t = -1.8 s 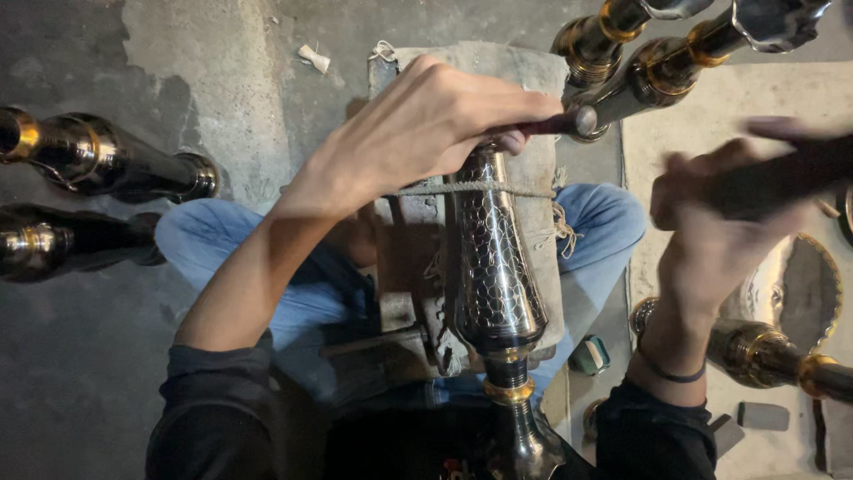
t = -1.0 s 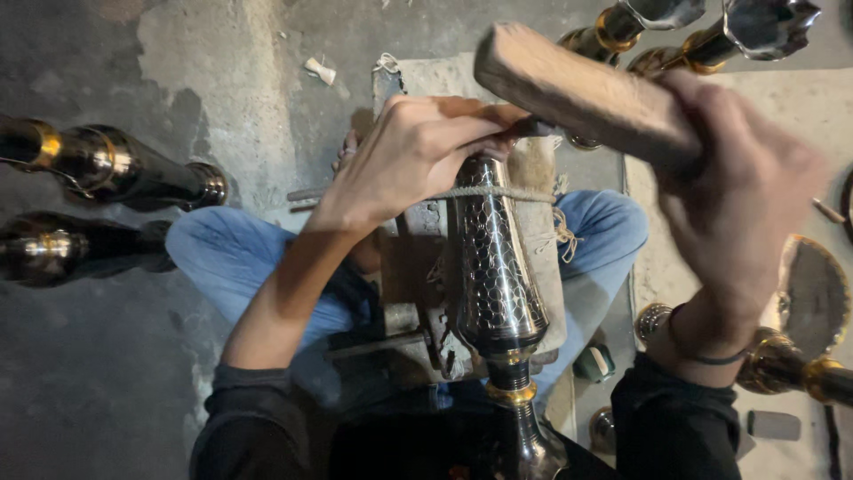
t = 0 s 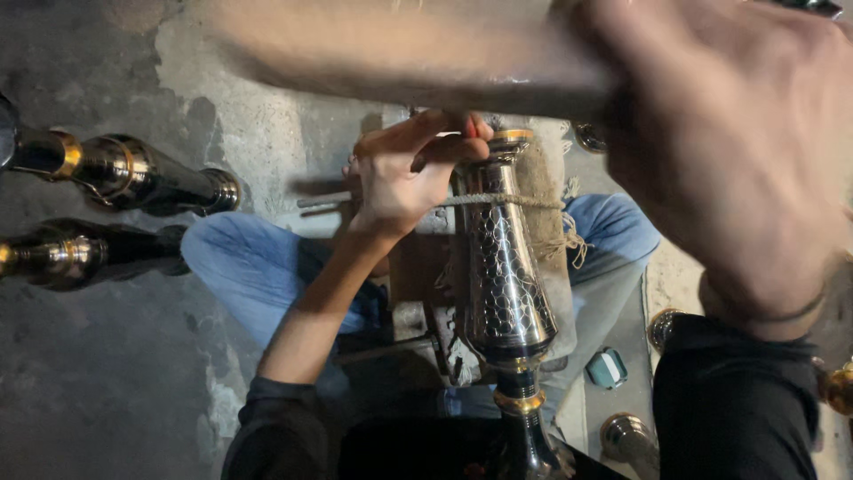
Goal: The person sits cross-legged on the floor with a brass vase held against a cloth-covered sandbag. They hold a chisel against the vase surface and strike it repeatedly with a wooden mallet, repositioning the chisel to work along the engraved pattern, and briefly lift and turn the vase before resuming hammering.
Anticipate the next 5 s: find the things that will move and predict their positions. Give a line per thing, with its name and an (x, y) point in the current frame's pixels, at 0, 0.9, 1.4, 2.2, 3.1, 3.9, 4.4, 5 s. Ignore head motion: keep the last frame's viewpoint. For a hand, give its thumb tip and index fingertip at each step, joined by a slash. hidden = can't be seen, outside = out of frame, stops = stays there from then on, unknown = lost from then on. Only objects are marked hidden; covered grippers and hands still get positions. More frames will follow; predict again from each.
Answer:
red-wrapped metal chisel: (471, 127) (593, 322) (595, 239) (598, 107) (616, 125) (611, 136) (588, 122) (553, 109)
wooden mallet stick: (446, 56) (569, 218) (583, 196) (759, 183) (661, 144) (742, 174) (673, 112) (725, 54)
left hand: (472, 143)/(477, 131) (557, 300)/(597, 293) (598, 239)/(639, 224) (566, 112)/(617, 78) (569, 119)/(618, 106) (560, 110)/(635, 105) (558, 125)/(610, 102) (538, 131)/(557, 92)
right hand: (627, 84)/(580, 21) (554, 278)/(565, 222) (588, 251)/(605, 227) (687, 180)/(770, 154) (630, 196)/(693, 144) (655, 186)/(764, 163) (690, 169)/(747, 109) (718, 113)/(744, 43)

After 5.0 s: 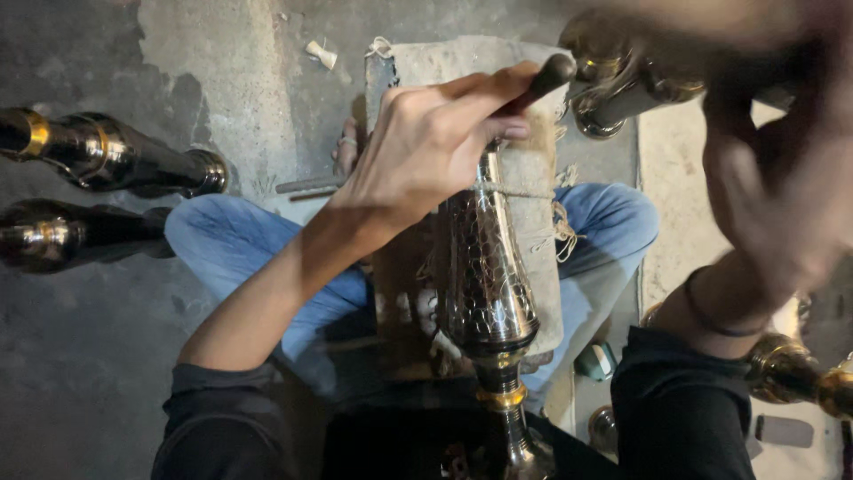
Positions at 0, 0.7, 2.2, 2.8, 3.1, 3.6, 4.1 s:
red-wrapped metal chisel: (529, 93) (564, 106) (528, 103) (482, 98) (519, 102) (539, 112) (514, 110)
wooden mallet stick: (720, 33) (761, 110) (777, 58) (581, 34) (672, 56) (746, 112) (779, 148)
left hand: (514, 117)/(533, 74) (539, 120)/(580, 79) (498, 121)/(534, 85) (479, 111)/(488, 72) (497, 121)/(526, 81) (517, 132)/(552, 93) (492, 133)/(523, 83)
right hand: (711, 100)/(739, 20) (671, 165)/(742, 104) (707, 135)/(767, 49) (686, 85)/outside (683, 121)/(707, 21) (661, 178)/(684, 106) (695, 173)/(804, 108)

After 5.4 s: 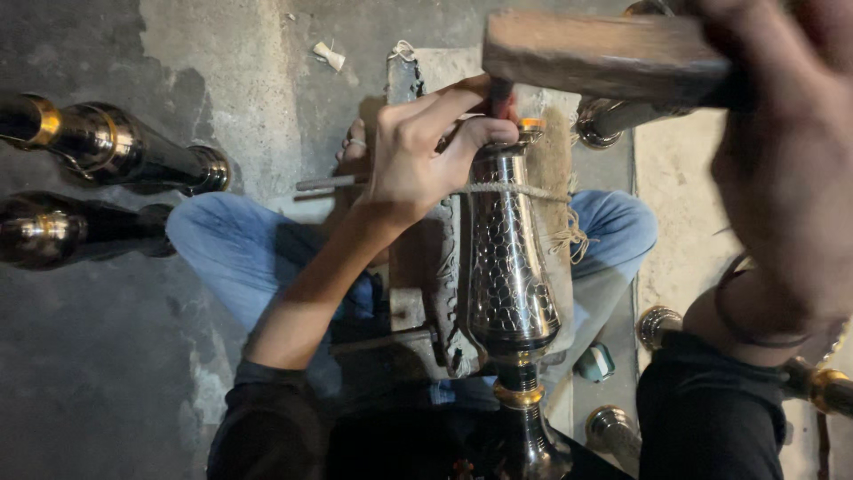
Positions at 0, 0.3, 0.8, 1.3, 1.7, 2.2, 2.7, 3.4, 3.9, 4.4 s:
red-wrapped metal chisel: (501, 101) (507, 93) (545, 109) (529, 101) (533, 114) (501, 127) (476, 116) (478, 120) (490, 122) (499, 125)
wooden mallet stick: (620, 60) (667, 51) (794, 76) (707, 107) (826, 135) (758, 64) (576, 54) (634, 67) (647, 64) (698, 99)
left hand: (499, 119)/(506, 87) (488, 122)/(510, 73) (524, 123)/(563, 80) (527, 133)/(554, 81) (516, 130)/(550, 91) (500, 142)/(506, 118) (478, 123)/(486, 121) (486, 136)/(491, 116) (494, 136)/(503, 109) (492, 140)/(511, 102)
right hand: (739, 85)/(735, 15) (736, 107)/(762, 54) (732, 133)/(766, 73) (683, 170)/(725, 93) (728, 138)/(789, 98) (708, 124)/(733, 45) (720, 67)/(677, 4) (716, 92)/(691, 39) (709, 126)/(700, 50) (735, 134)/(743, 60)

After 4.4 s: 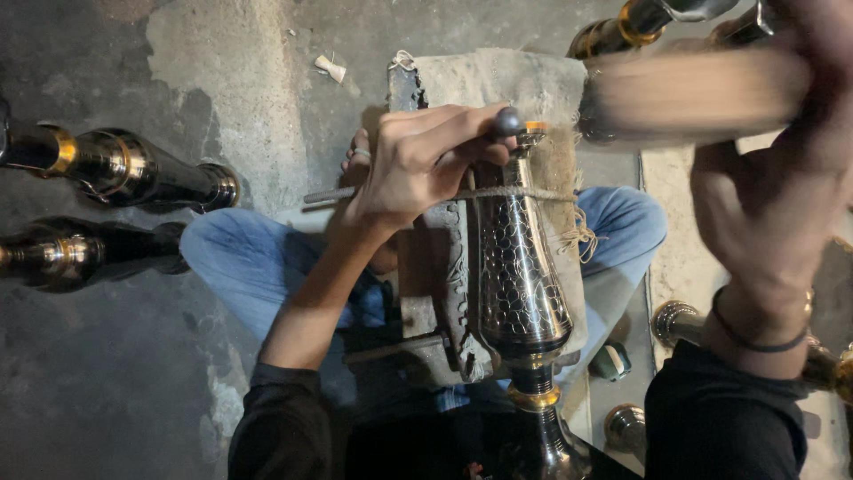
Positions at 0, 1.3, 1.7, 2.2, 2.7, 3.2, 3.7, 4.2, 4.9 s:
red-wrapped metal chisel: (501, 129) (506, 134) (513, 135) (488, 132) (481, 145) (463, 106) (635, 124) (644, 146) (632, 165)
wooden mallet stick: (700, 93) (638, 129) (736, 90) (660, 52) (611, 108) (712, 150) (699, 212) (681, 225) (672, 201)
left hand: (495, 144)/(512, 107) (501, 137)/(528, 111) (477, 145)/(511, 122) (490, 133)/(502, 121) (471, 140)/(482, 141) (484, 122)/(486, 100) (613, 135)/(650, 101) (621, 149)/(655, 130) (602, 153)/(611, 149)
right hand: (739, 126)/(743, 54) (739, 143)/(740, 110) (734, 116)/(708, 68) (727, 126)/(752, 60) (728, 115)/(730, 48) (669, 189)/(710, 152) (638, 241)/(676, 232) (616, 288)/(683, 241) (611, 277)/(704, 223)

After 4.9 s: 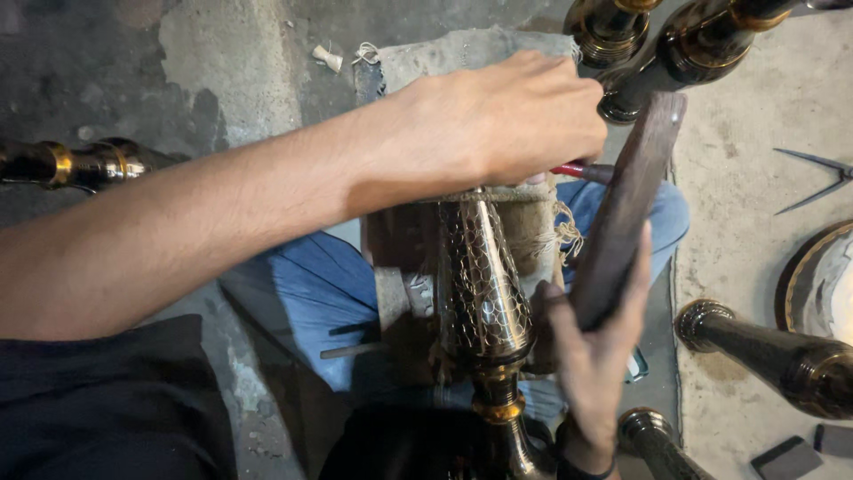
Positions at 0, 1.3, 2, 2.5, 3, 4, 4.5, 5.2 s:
red-wrapped metal chisel: (576, 171) (567, 160) (556, 168) (550, 178) (540, 175) (521, 183) (516, 170) (498, 174)
wooden mallet stick: (629, 211) (745, 220) (742, 226) (724, 229) (702, 213) (703, 209) (650, 183) (723, 274)
left hand: (541, 158)/(553, 153) (508, 155)/(562, 139) (523, 161)/(543, 145) (511, 183)/(557, 162) (505, 169)/(542, 149) (489, 155)/(505, 158) (483, 157)/(517, 150) (456, 134)/(489, 151)
right hand: (560, 294)/(663, 238) (616, 268)/(735, 232) (612, 269)/(761, 252) (574, 270)/(693, 234) (595, 267)/(739, 257) (577, 255)/(705, 237) (580, 267)/(665, 221) (606, 265)/(721, 253)

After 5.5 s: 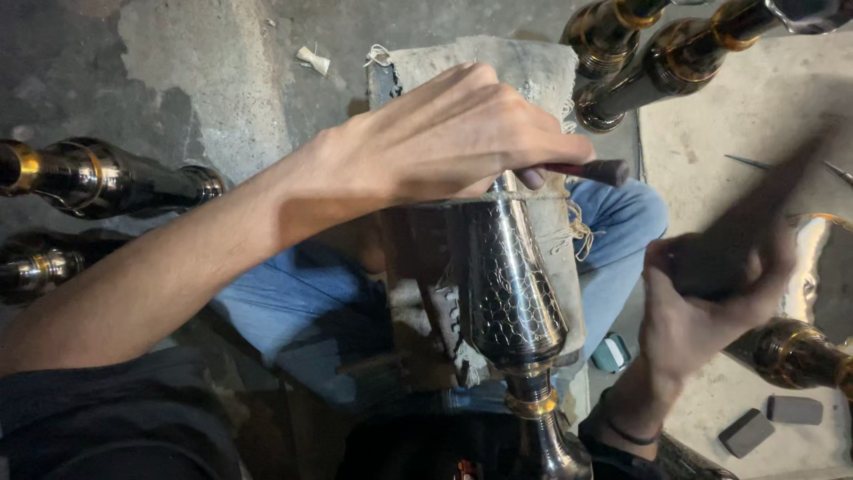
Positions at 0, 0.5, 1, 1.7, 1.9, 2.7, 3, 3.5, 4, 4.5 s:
red-wrapped metal chisel: (576, 169) (570, 183) (569, 179) (544, 185) (545, 184) (539, 189) (532, 192) (519, 190) (517, 204) (513, 192)
wooden mallet stick: (753, 220) (719, 233) (751, 259) (676, 223) (763, 271) (673, 199) (634, 229) (625, 216) (735, 269) (670, 222)
left hand: (530, 128)/(574, 143) (531, 155)/(561, 163) (525, 148)/(558, 158) (501, 175)/(552, 163) (510, 158)/(559, 159) (494, 154)/(549, 165) (502, 166)/(539, 174) (477, 156)/(522, 166) (486, 176)/(521, 179) (473, 176)/(511, 173)
right hand: (648, 255)/(741, 221) (627, 240)/(674, 230) (643, 249)/(705, 225) (650, 252)/(688, 237) (666, 246)/(729, 242) (619, 222)/(643, 224) (651, 245)/(659, 227) (655, 258)/(667, 231) (632, 229)/(669, 221) (637, 256)/(663, 238)

